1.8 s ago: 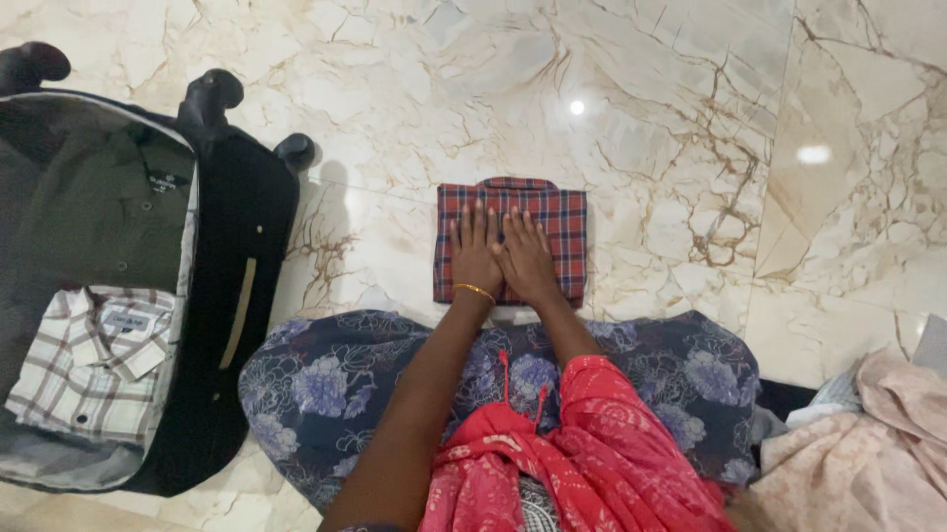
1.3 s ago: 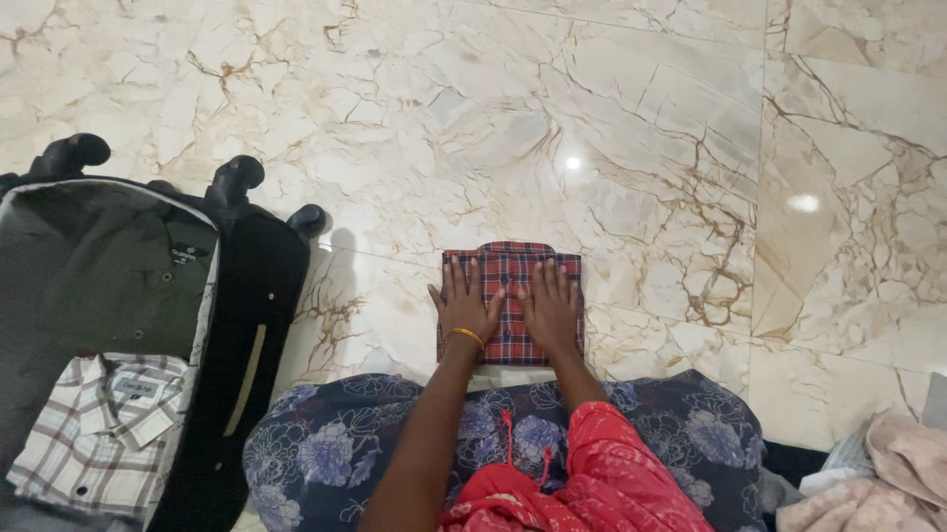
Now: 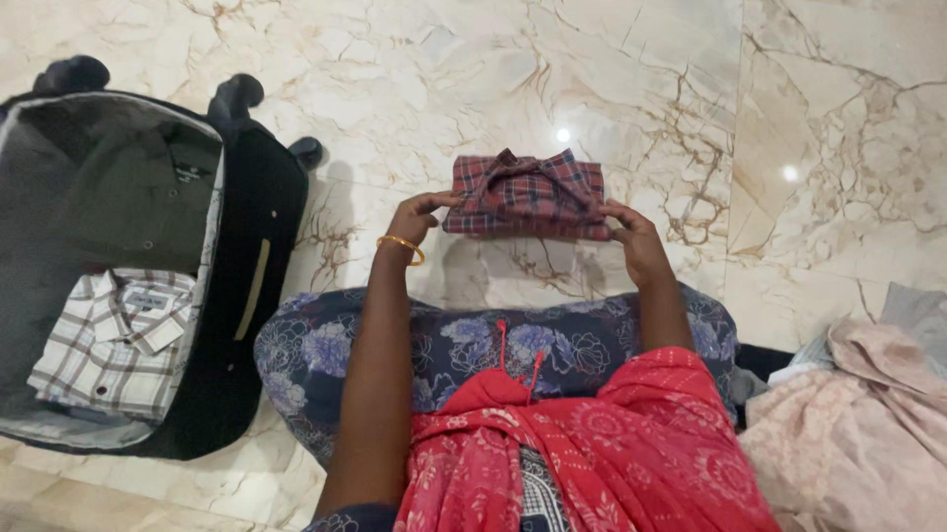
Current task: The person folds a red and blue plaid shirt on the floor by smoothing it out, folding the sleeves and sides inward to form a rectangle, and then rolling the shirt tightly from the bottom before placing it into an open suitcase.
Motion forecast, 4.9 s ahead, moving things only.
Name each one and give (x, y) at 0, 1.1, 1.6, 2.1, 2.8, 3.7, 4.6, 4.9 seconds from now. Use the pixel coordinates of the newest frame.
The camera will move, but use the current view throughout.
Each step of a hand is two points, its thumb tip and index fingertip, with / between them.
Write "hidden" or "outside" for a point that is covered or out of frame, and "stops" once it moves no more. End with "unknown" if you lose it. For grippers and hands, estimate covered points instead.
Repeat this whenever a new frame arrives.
red and blue plaid shirt: (527, 197) (522, 207) (527, 213) stops
left hand: (435, 218)/(447, 199) (465, 219)/(459, 231) (463, 228)/(458, 236) (459, 232)/(457, 240) (458, 230)/(453, 234) (456, 230)/(454, 236) (504, 216)/(509, 197) (504, 216)/(508, 198)
right hand: (610, 229)/(604, 207) (583, 229)/(582, 234) (593, 233)/(587, 242) (589, 242)/(593, 234) (586, 236)/(585, 230) (590, 239)/(587, 239) (535, 225)/(543, 201) (533, 226)/(545, 200)

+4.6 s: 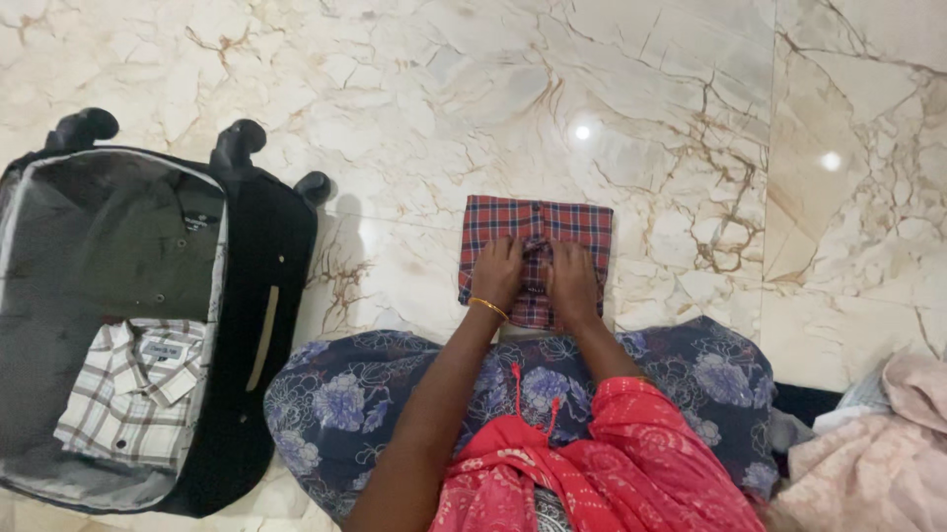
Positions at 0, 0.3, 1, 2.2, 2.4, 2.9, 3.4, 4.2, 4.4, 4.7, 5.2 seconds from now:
left hand: (514, 257)/(518, 238) (514, 258)/(517, 239) (510, 272)/(535, 242) (515, 266)/(541, 244) (516, 266)/(539, 244) (515, 266)/(540, 243) (502, 269)/(516, 237) (492, 275)/(497, 238) (491, 273)/(495, 243) (490, 273)/(495, 243) (522, 276)/(494, 243)
right hand: (547, 266)/(554, 241) (545, 267)/(557, 239) (555, 265)/(557, 238) (564, 273)/(562, 244) (563, 277)/(563, 245) (560, 278)/(559, 244) (544, 274)/(523, 239) stops

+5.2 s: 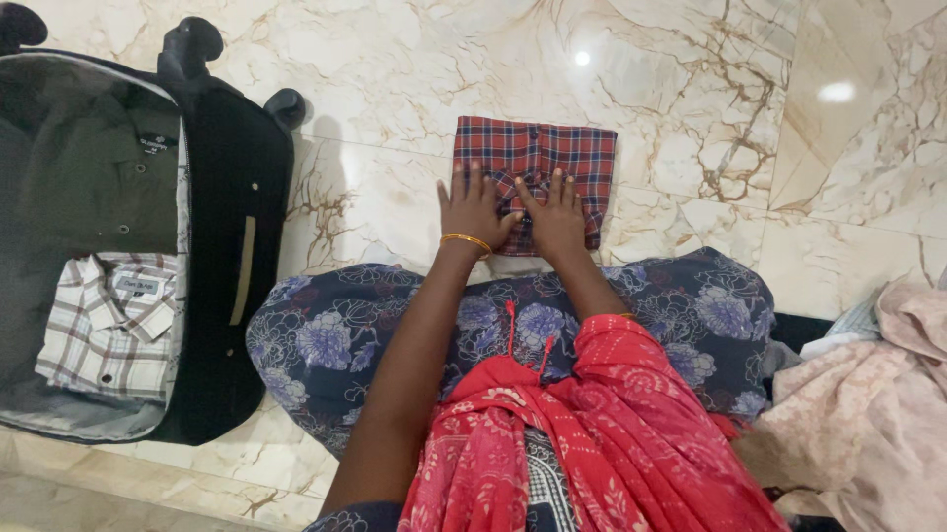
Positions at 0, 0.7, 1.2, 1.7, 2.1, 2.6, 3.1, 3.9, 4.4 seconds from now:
red and blue plaid shirt: (533, 185) (531, 187) (533, 185) (533, 192) (531, 191) (527, 195) (516, 195) (520, 181) (460, 166)
left hand: (521, 216)/(491, 179) (567, 223)/(559, 187) (559, 223)/(563, 203) (565, 218)/(556, 193) (538, 208)/(524, 173) (535, 218)/(505, 174) (482, 228)/(478, 248) (506, 200)/(488, 191) (441, 178)/(419, 158)
right hand: (538, 211)/(518, 180) (545, 236)/(540, 211) (510, 258)/(504, 245) (547, 245)/(547, 239) (531, 215)/(548, 180) (532, 222)/(551, 180) (568, 207)/(602, 203) (564, 214)/(559, 219) (610, 201)/(563, 211)

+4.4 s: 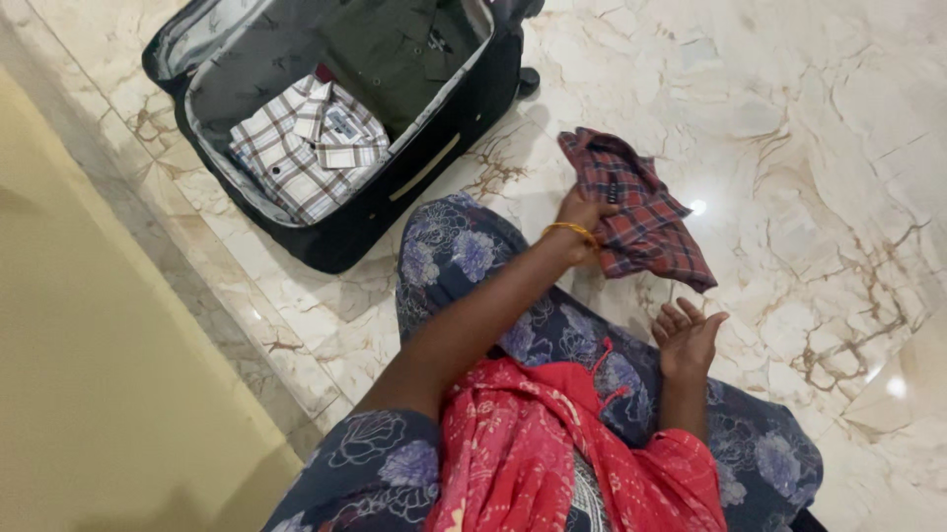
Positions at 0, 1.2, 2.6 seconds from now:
red and blue plaid shirt: (633, 210) (302, 135) (315, 120)
left hand: (614, 209)/(604, 185) (290, 154)/(284, 156) (370, 142)/(311, 102)
right hand: (729, 313)/(678, 299) (678, 288)/(661, 290) (668, 289)/(658, 288)

